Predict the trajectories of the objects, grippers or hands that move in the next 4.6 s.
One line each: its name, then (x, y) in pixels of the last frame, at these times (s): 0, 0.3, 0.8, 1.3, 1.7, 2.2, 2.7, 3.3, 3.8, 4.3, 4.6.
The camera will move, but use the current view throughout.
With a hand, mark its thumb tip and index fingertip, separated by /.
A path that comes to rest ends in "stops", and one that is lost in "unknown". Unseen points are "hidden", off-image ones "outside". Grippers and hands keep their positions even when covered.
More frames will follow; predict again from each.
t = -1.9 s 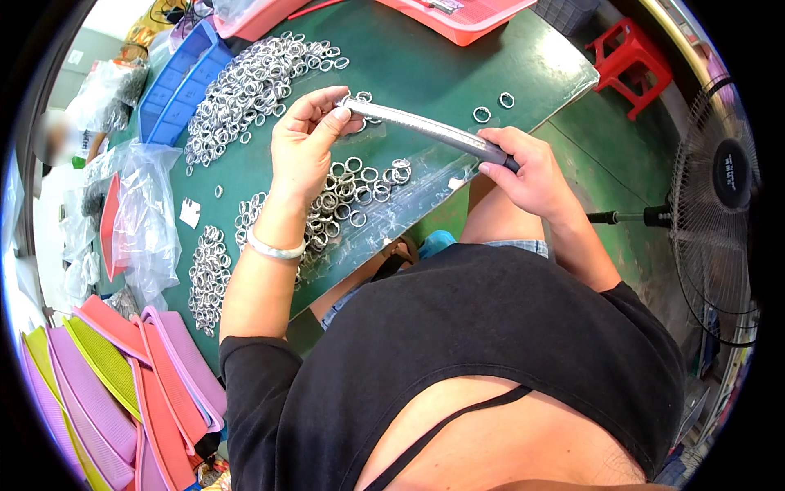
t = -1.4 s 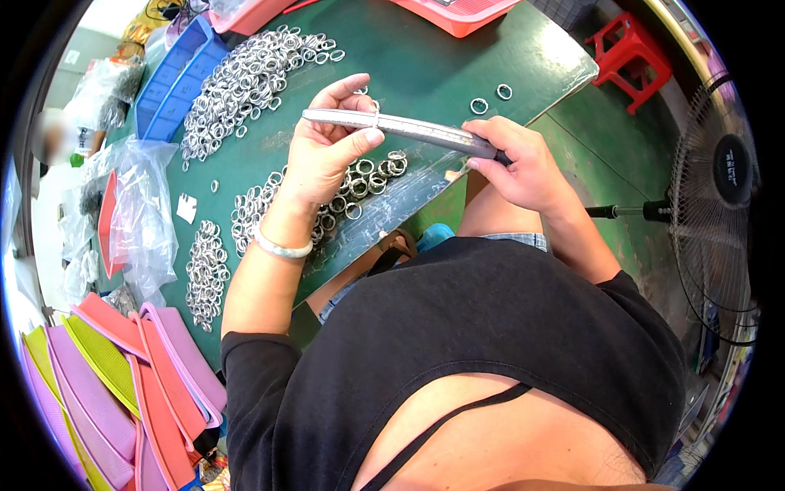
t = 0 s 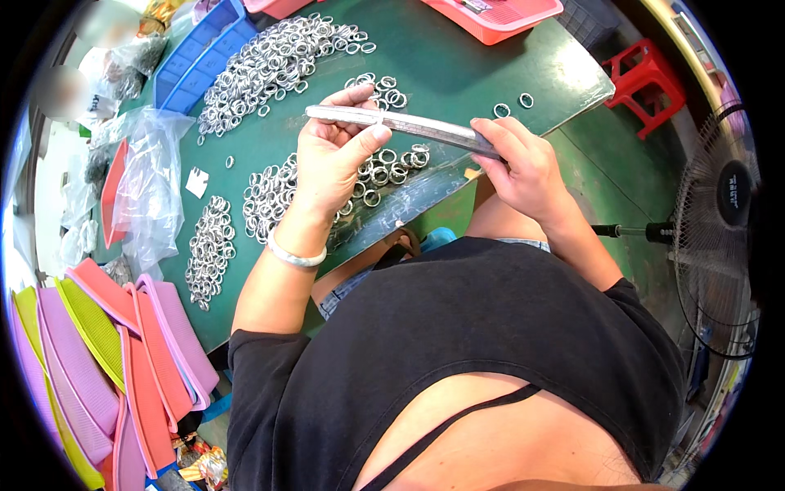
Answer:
metal ring sizing stick: (411, 124) (410, 125) (432, 126) (453, 112) (437, 126) (417, 125) (400, 127) stops
silver ring: (380, 118) (379, 120) (260, 124) hidden hidden hidden hidden hidden hidden hidden hidden
silver ring: (229, 162) (229, 162) (229, 162) (229, 162) (247, 131) (335, 107) (375, 123) (368, 126) (361, 122) (373, 124) (374, 125)
left hand: (384, 131)/(368, 88) (385, 137)/(366, 90) (259, 133)/(249, 112) (226, 179)/(219, 170) (246, 132)/(248, 133) (331, 113)/(345, 98) (379, 135)/(381, 108) (378, 143)/(375, 114) (365, 134)/(361, 106) (381, 133)/(377, 118) (370, 136)/(376, 119)
right hand: (481, 156)/(477, 124) (478, 159)/(475, 127) (494, 161)/(488, 131) (508, 153)/(505, 124) (495, 162)/(490, 131) (476, 163)/(472, 131) (468, 163)/(462, 129) stops

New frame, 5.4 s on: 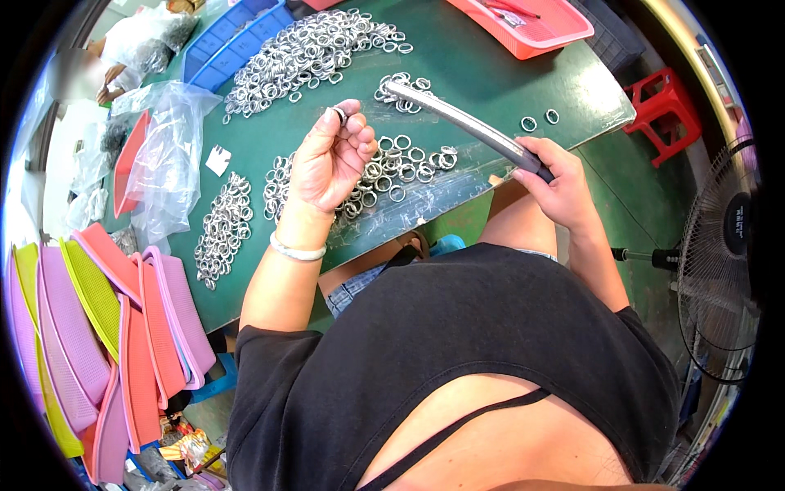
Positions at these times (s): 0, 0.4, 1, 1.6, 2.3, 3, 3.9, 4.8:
metal ring sizing stick: (472, 125) (477, 127) (479, 128) (482, 131) (484, 129) (491, 127) (473, 124) (448, 131)
silver ring: (340, 115) (347, 111) (351, 113) (374, 120) (388, 134) hidden hidden hidden
silver ring: hidden hidden hidden hidden hidden (404, 89) (401, 85) (426, 122)
left hand: (321, 111)/(353, 105) (323, 108)/(361, 100) (335, 113)/(362, 102) (377, 134)/(374, 105) (396, 143)/(395, 123) (401, 94)/(399, 86) (408, 96)/(418, 80) (432, 132)/(430, 109)

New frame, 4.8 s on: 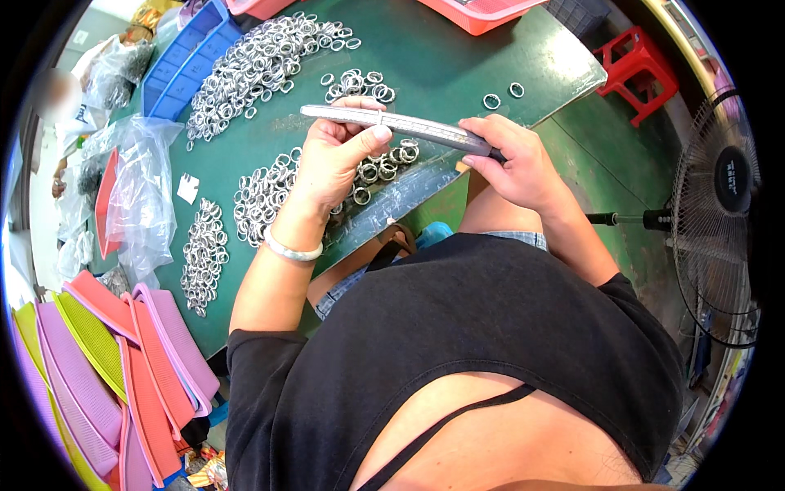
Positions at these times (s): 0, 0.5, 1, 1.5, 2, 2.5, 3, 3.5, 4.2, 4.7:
metal ring sizing stick: (405, 124) (441, 117) (445, 109) (446, 109) (425, 119) (410, 121) (402, 131) (401, 131) (394, 138) (367, 159)
silver ring: (379, 119) (330, 108) hidden hidden hidden hidden hidden hidden hidden hidden
silver ring: hidden hidden (355, 104) (337, 83) (338, 100) (383, 113) (373, 127) (371, 126) (360, 133) (337, 158)
left hand: (386, 129)/(382, 105) (336, 117)/(334, 107) (357, 113)/(356, 102) (322, 84)/(337, 82) (339, 99)/(353, 87) (382, 122)/(384, 102) (376, 141)/(373, 111) (379, 140)/(373, 115) (358, 143)/(358, 119) (322, 161)/(321, 148)
right hand: (471, 160)/(466, 129) (494, 157)/(491, 125) (497, 151)/(493, 121) (497, 153)/(493, 122) (488, 159)/(484, 129) (473, 159)/(465, 130) (469, 167)/(462, 135) (468, 167)/(464, 134) (465, 174)/(457, 141) (449, 191)/(436, 159)

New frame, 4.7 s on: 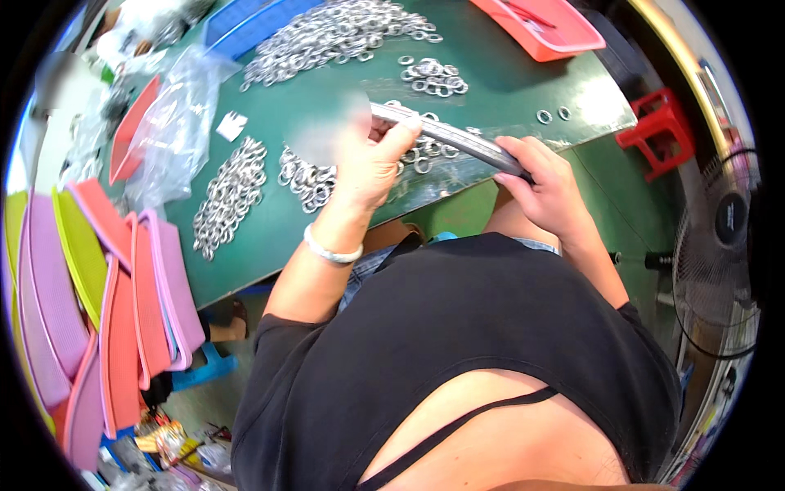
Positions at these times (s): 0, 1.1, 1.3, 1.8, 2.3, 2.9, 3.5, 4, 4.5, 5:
metal ring sizing stick: (439, 131) hidden hidden (466, 85) (450, 71) (452, 69) (456, 81) (453, 75) (454, 74) (494, 92)
silver ring: hidden hidden hidden (387, 21) (426, 51) (428, 51) (424, 57) (427, 58) (389, 35) hidden
left hand: (402, 120)/(401, 110) (417, 90)/(418, 78) (419, 88)/(417, 80) (380, 22)/(385, 7) (419, 55)/(432, 32) (421, 62)/(431, 45) (410, 61)/(423, 46) (422, 68)/(429, 52) (389, 43)/(396, 35) (244, 149)/(234, 140)
right hand: (504, 177)/(501, 145) (717, 394)/(696, 404) (693, 383)/(686, 376) (505, 151)/(501, 127) (497, 134)/(504, 99) (503, 128)/(514, 92) (498, 144)/(497, 113) (502, 131)/(511, 95) (505, 133)/(512, 98) (526, 142)/(531, 116)

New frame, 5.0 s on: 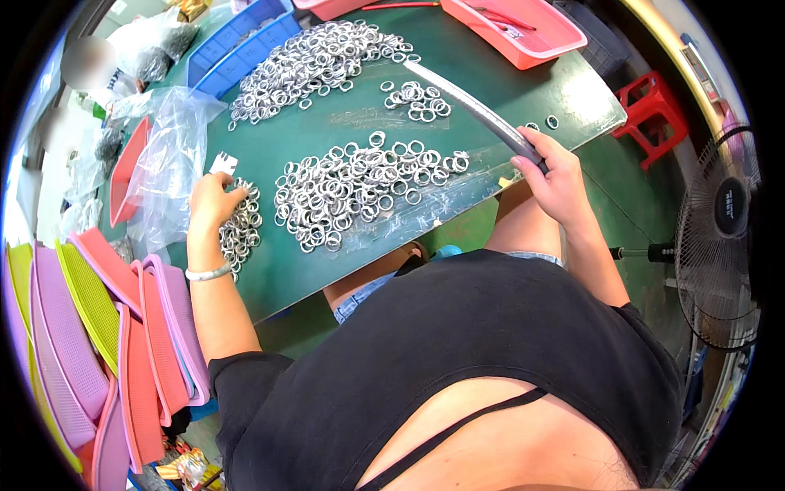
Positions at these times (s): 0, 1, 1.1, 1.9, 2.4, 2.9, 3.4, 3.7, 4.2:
metal ring sizing stick: (481, 112) (459, 120) (452, 119) (445, 126) (472, 95) (466, 86) (465, 86) (464, 88) (455, 94)
silver ring: hidden (396, 85) (403, 91) (427, 116) (415, 147) hidden hidden hidden hidden
silver ring: hidden hidden hidden hidden hidden hidden hidden (428, 84) (394, 40)
left hand: (240, 186)/(230, 178) (392, 77)/(401, 74) (396, 83)/(406, 79) (423, 121)/(427, 106) (410, 151)/(406, 134) (424, 95)/(426, 89) (419, 91)/(427, 77) (425, 86)/(423, 82) (389, 33)/(398, 35)
right hand: (517, 159)/(521, 132) (499, 162)/(501, 134) (496, 162)/(498, 134) (496, 174)/(499, 140) (501, 145)/(499, 125) (491, 134)/(483, 121) (490, 133)/(483, 120) (490, 137)/(483, 125) (483, 141)/(483, 129)

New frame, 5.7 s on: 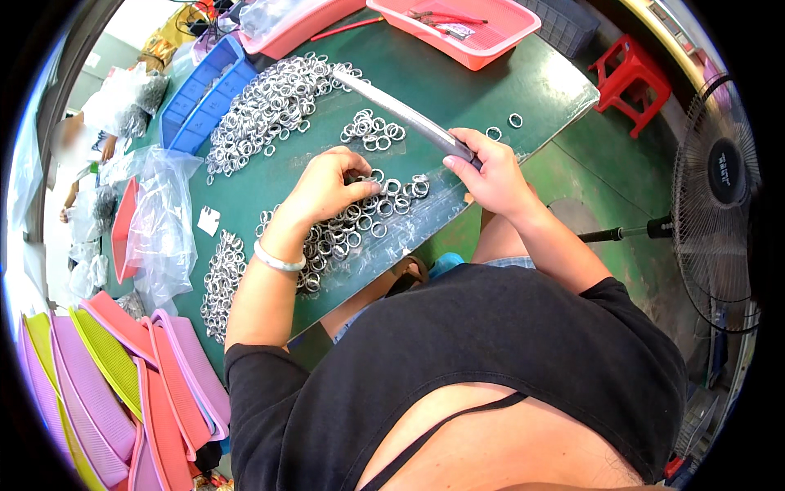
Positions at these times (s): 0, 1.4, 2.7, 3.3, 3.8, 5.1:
metal ring sizing stick: (411, 118) (396, 134) (390, 143) (381, 145) (424, 125) (410, 137)
silver ring: hidden (363, 123) (358, 132) (363, 138) (375, 180) hidden
left hand: (369, 181)/(365, 170) (359, 130)/(366, 113) (348, 139)/(354, 124) (356, 147)/(358, 129) (369, 187)/(362, 174) (351, 124)/(359, 114)
right hand: (448, 161)/(451, 136) (449, 174)/(448, 143) (447, 183)/(443, 151) (447, 184)/(440, 151) (468, 168)/(465, 140) (458, 176)/(451, 147)

